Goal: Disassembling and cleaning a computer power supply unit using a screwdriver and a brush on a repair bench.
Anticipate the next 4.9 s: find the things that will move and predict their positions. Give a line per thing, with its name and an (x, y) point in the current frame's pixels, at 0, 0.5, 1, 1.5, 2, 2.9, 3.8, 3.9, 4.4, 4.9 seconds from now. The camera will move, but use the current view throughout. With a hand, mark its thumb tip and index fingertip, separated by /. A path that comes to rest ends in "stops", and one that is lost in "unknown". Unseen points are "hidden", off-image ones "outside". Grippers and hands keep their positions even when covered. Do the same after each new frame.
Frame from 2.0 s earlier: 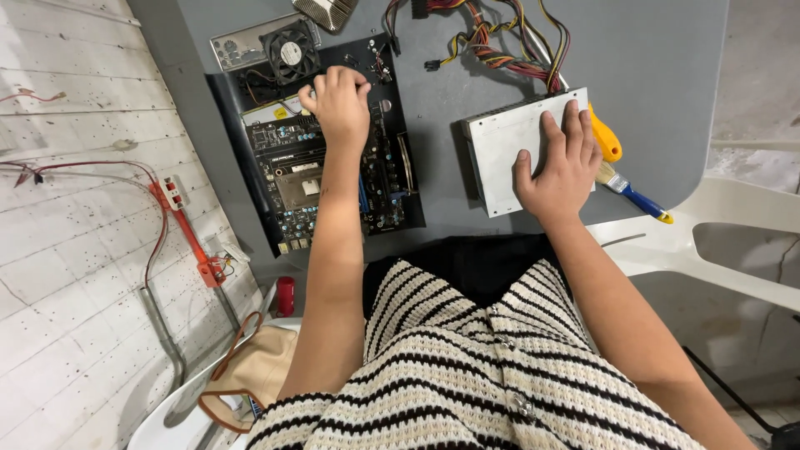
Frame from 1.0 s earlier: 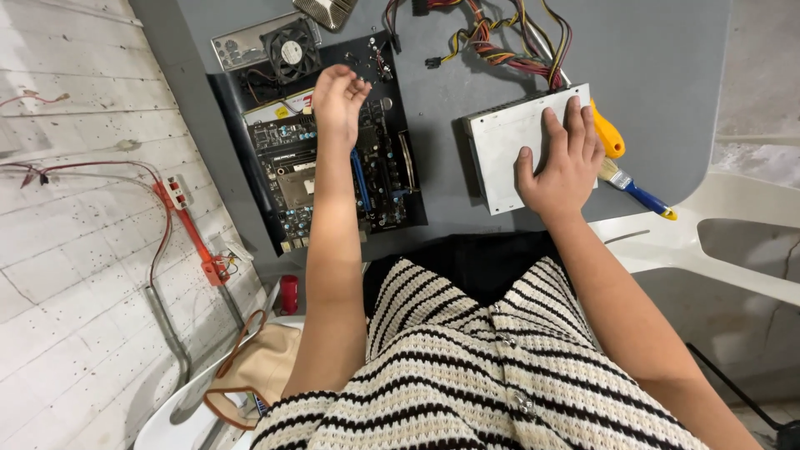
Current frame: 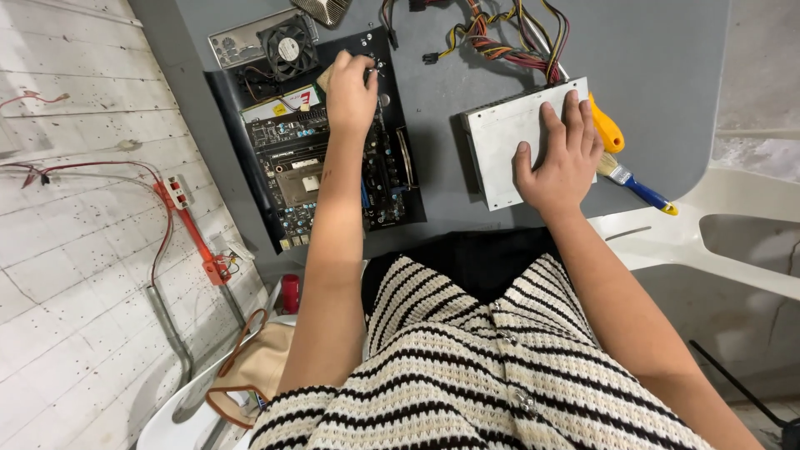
yellow-handled screwdriver: (596, 116) (596, 116) (596, 116) (596, 116) (586, 107) outside (705, 224) (699, 222) (692, 212) (649, 203)
left hand: (372, 71)/(371, 64) (374, 68)/(373, 69) (387, 100)/(402, 95) (415, 115)/(435, 88) (413, 112)/(406, 109) (441, 162)/(436, 156) (470, 132)/(464, 112) (470, 132)/(475, 124) (474, 122)/(476, 118) (473, 120)/(470, 120)
right hand: (524, 143)/(545, 106) (525, 142)/(546, 106) (524, 141)/(545, 103) (521, 143)/(545, 103) (598, 137)/(614, 112) outside outside/(772, 221) (790, 264)/(763, 219) (772, 244)/(753, 205) (725, 226)/(710, 198)

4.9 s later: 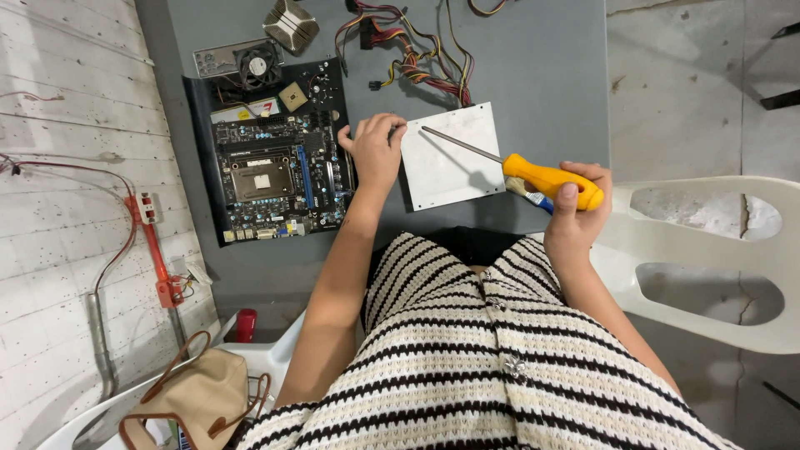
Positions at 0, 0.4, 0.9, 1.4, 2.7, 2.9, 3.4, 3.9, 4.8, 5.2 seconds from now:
yellow-handled screwdriver: (518, 166) (510, 169) (507, 170) (487, 155) (471, 154) (469, 154) (473, 162) (458, 155) (412, 91) (409, 115)
right hand: (573, 183)/(571, 170) (558, 186)/(561, 171) (553, 186)/(553, 172) (523, 168)/(529, 153) (497, 165)/(509, 148) (495, 164)/(507, 149) (497, 175)/(513, 161) (473, 171)/(495, 154) (395, 104)/(415, 67) (424, 137)/(396, 120)

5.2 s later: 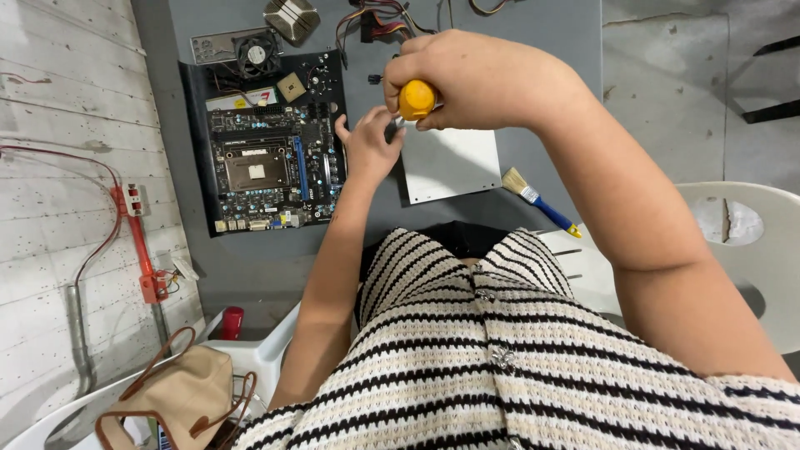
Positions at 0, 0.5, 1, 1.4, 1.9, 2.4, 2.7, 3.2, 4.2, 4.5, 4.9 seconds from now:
yellow-handled screwdriver: (414, 103) (403, 72) (411, 86) (416, 92) (423, 86) (417, 95) (418, 90) (419, 92) (418, 90) (556, 96) (669, 183)
left hand: (402, 128)/(398, 119) (417, 82)/(394, 64) (405, 87)/(409, 83) (415, 90)/(410, 68) (428, 96)/(435, 82) (444, 112)/(418, 42) (417, 96)/(412, 57) (446, 125)/(425, 58) (365, 91)/(375, 80) (363, 131)/(363, 116) (377, 103)/(376, 104)
right hand: (427, 126)/(400, 107) (418, 91)/(372, 44) (453, 78)/(408, 69) (451, 87)/(418, 78) (462, 86)/(442, 73) (439, 82)/(423, 41) (469, 91)/(423, 75) (408, 81)/(445, 61) (399, 85)/(448, 55) (660, 32)/(635, 43) outside/(755, 178)

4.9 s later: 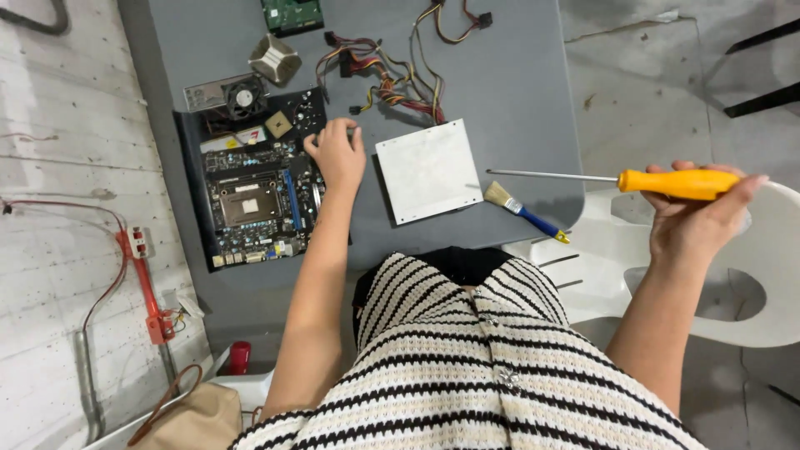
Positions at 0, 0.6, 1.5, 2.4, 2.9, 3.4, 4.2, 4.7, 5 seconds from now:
yellow-handled screwdriver: (632, 181) (641, 176) (614, 178) (570, 200) (556, 206) (545, 208) (545, 206) (552, 206) (560, 205)
left hand: (356, 129)/(356, 130) (465, 188)/(468, 192) (468, 188)/(464, 191) (470, 191)/(468, 190) (472, 191)/(471, 191) (469, 193)/(468, 192) stops
right hand: (764, 180)/(712, 170) (765, 180)/(722, 164) (723, 170)/(687, 162) (639, 212)/(618, 191) (618, 227)/(602, 202) (589, 234)/(587, 206) (592, 231)/(590, 204) (604, 229)/(600, 202) (613, 229)/(607, 201)

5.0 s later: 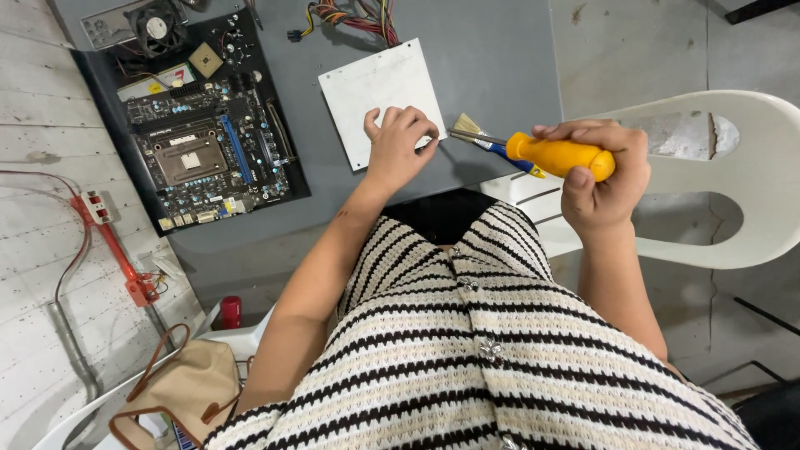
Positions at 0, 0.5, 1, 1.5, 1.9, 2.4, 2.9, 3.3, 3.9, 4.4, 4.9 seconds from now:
yellow-handled screwdriver: (521, 148) (502, 156) (496, 174) (483, 162) (475, 132) (469, 135) (470, 145) (469, 133) (468, 140) (476, 134) (470, 139)
left hand: (434, 140)/(433, 138) (433, 143)/(433, 139) (432, 143)/(433, 139) (431, 143)/(432, 136) (462, 153)/(468, 124) (475, 142)/(483, 115) (494, 169)/(491, 99) (476, 159)/(480, 93) (483, 166)/(490, 120) (485, 150)/(489, 123) (480, 146)/(473, 109)
right hand: (578, 174)/(576, 140) (551, 186)/(552, 150) (529, 221)/(534, 181) (496, 197)/(507, 170) (458, 146)/(523, 118) (442, 134)/(519, 134) (443, 184)/(504, 118) (443, 167)/(489, 85) (466, 168)/(502, 123) (441, 149)/(505, 124) (478, 181)/(457, 111)

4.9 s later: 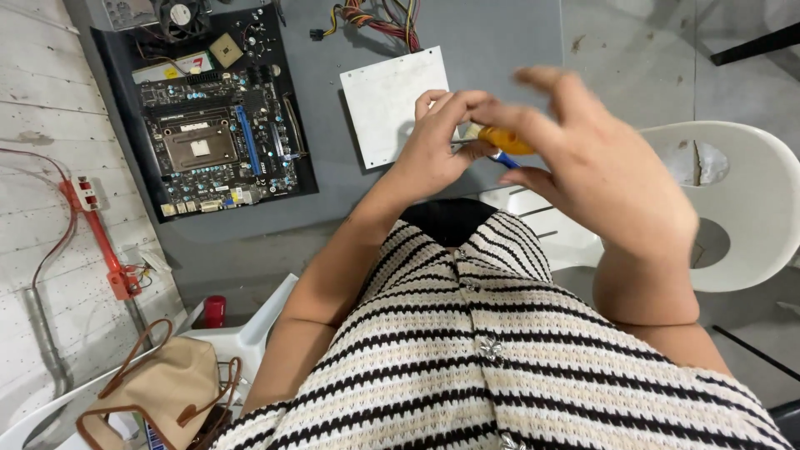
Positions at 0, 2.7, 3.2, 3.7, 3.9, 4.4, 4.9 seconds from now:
yellow-handled screwdriver: (491, 135) hidden hidden (596, 93) (570, 97) (538, 98) (492, 104)
left hand: (496, 145)/(494, 109) (298, 58)/(297, 51) (326, 81)/(328, 81) (360, 135)/(351, 118) (365, 148)/(356, 129) stops

